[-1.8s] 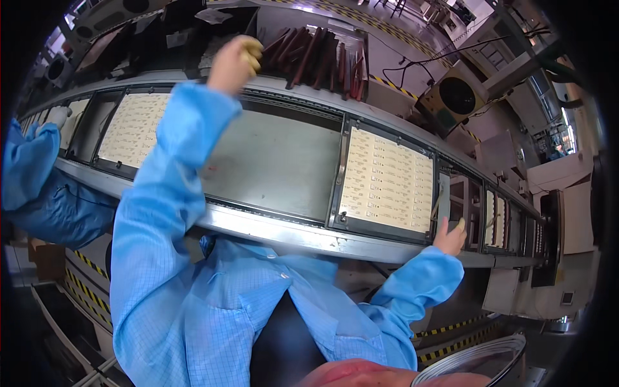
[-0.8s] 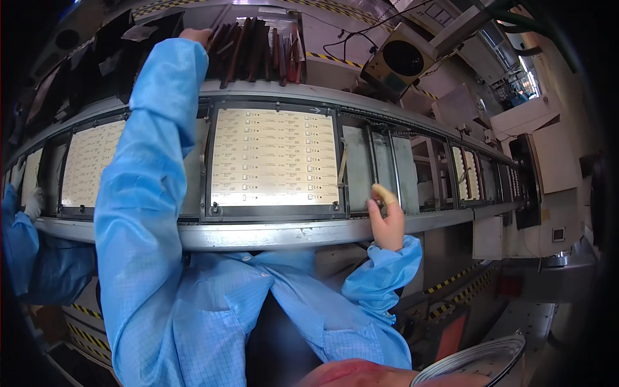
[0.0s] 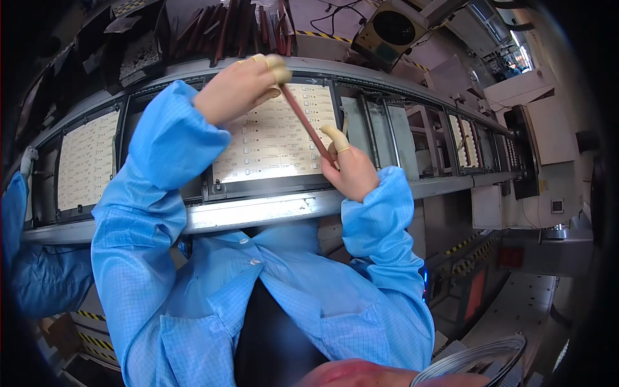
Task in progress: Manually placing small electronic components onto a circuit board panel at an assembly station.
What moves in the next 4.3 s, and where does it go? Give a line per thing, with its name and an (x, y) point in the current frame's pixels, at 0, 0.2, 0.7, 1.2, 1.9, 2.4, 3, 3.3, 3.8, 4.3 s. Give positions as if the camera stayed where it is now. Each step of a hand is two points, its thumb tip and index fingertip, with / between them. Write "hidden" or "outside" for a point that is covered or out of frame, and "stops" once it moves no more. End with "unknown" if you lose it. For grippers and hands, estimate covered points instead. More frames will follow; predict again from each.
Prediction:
dark red hold-down bar: (304, 120) (317, 114) (312, 120) (314, 125) stops
dark red hold-down bar: hidden hidden hidden hidden hidden hidden (231, 58) (254, 93) (240, 129) (243, 131)
metal spring clamp arm: (345, 128) (345, 128) (345, 128) (345, 132) (328, 118) (331, 123) stops
metal spring clamp arm: hidden hidden hidden hidden hidden (209, 147) (216, 135) (220, 129) (227, 118) (255, 107)
left hand: (270, 91)/(285, 73) (280, 98)/(298, 71) (281, 120)/(313, 99) (284, 121)/(314, 106) (283, 121)/(314, 102) (214, 61)/(200, 56) (241, 111)/(241, 107) (238, 132)/(239, 121) (222, 101)/(209, 107) (247, 100)/(238, 99)
right hand: (325, 158)/(327, 131) (321, 149)/(325, 119) (315, 147)/(319, 120) (347, 158)/(350, 151) (315, 132)/(318, 130) (337, 144)/(340, 131) (267, 115)/(273, 91) (261, 118)/(272, 90) (262, 147)/(268, 118) (259, 149)/(274, 116)

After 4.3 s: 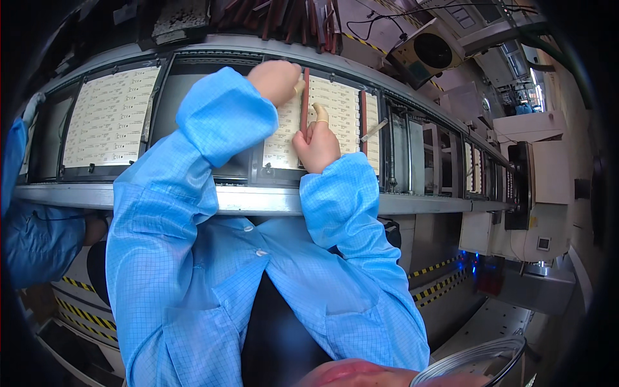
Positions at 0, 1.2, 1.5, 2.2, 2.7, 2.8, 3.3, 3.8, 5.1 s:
dark red hold-down bar: (304, 116) (310, 87) stops
left hand: (298, 84)/(288, 80) (331, 138)/(338, 126) (328, 138)/(337, 127) (327, 143)/(337, 129) (328, 143)/(337, 129) (328, 143)/(337, 129) (330, 142)/(348, 121) (335, 143)/(352, 123) (321, 124)/(350, 104)
right hand: (299, 135)/(319, 106) (354, 151)/(360, 148) (358, 152)/(363, 148) (357, 147)/(362, 143) (357, 148)/(363, 143) (358, 148)/(364, 143) (356, 148)/(363, 141) stops

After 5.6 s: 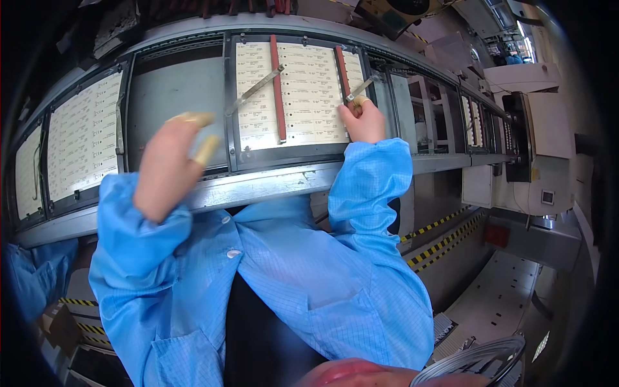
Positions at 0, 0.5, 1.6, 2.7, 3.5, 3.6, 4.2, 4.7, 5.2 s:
cream circuit board panel in black carrier: (301, 95) (301, 95) (301, 95) (309, 86) (308, 79) (304, 85) stops
cream circuit board panel in black carrier: (83, 137) (83, 137) (83, 137) (83, 137) (34, 159) (41, 152) (69, 140) stops
left hand: (216, 146)/(213, 129) (323, 151)/(316, 124) (317, 141)/(321, 121) (240, 134)/(237, 128) (54, 179)/(49, 180) (66, 178)/(59, 172) (25, 141)/(25, 129) unknown
right hand: (342, 109)/(349, 108) (344, 108)/(352, 108) (344, 106)/(352, 107) (273, 131)/(300, 107) (255, 111)/(275, 103) (192, 110)/(208, 96) (142, 132)/(146, 116) (143, 132)/(146, 116) (134, 136)/(136, 122)

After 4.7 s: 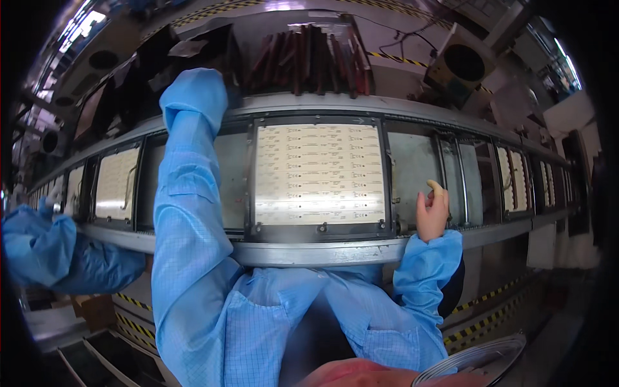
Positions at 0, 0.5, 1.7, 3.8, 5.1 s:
left hand: (216, 79)/(210, 74) (212, 64)/(210, 62) (311, 173)/(320, 150) (284, 125)/(286, 123) (328, 157)/(335, 150)
right hand: (423, 195)/(430, 183) (415, 197)/(420, 185) (356, 187)/(355, 176) (356, 130)/(353, 124) (347, 157)/(347, 145)

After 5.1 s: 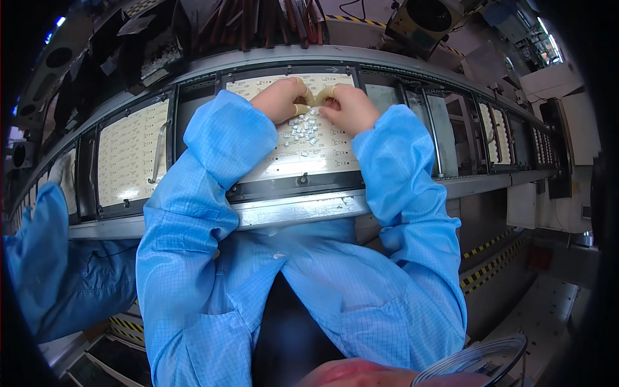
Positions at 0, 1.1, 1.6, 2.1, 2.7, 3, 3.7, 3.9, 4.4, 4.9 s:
left hand: (302, 110)/(309, 103) (258, 91)/(259, 87) (263, 89)/(267, 82) (290, 123)/(293, 114) (251, 71)/(246, 72) (216, 32)/(211, 26) (262, 86)/(265, 77) (264, 94)/(268, 85) (261, 99)/(263, 92) (262, 97)/(264, 92)
right hand: (322, 109)/(321, 98) (338, 89)/(337, 83) (330, 86)/(328, 81) (326, 89)/(322, 83) (314, 104)/(311, 98) (332, 99)/(328, 92) (338, 95)/(338, 89) (343, 94)/(343, 89) stops

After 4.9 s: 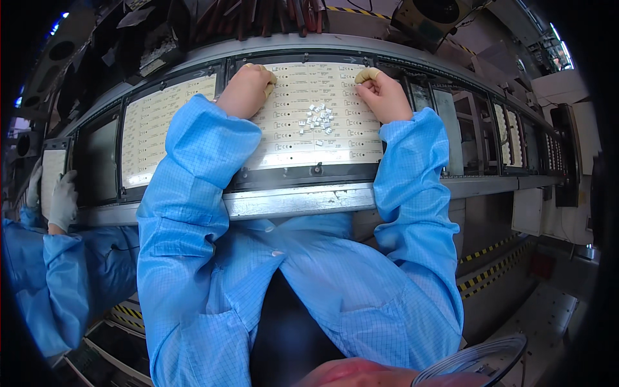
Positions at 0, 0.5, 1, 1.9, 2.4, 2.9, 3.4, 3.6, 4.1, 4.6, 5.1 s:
left hand: (270, 86)/(273, 80) (275, 85)/(275, 82) (270, 89)/(275, 81) (295, 73)/(299, 66) (277, 84)/(278, 80) (271, 93)/(275, 87) (274, 96)/(276, 91) (276, 96)/(278, 91) (301, 124)/(305, 115) (295, 113)/(301, 106) (275, 88)/(276, 85)
right hand: (358, 88)/(359, 82) (359, 87)/(355, 79) (347, 86)/(348, 80) (347, 84)/(348, 78) (328, 108)/(323, 101) (341, 105)/(340, 97) (356, 101)/(357, 93) (356, 98)/(356, 90) (350, 94)/(348, 88) (349, 92)/(349, 87) (337, 112)/(329, 103)

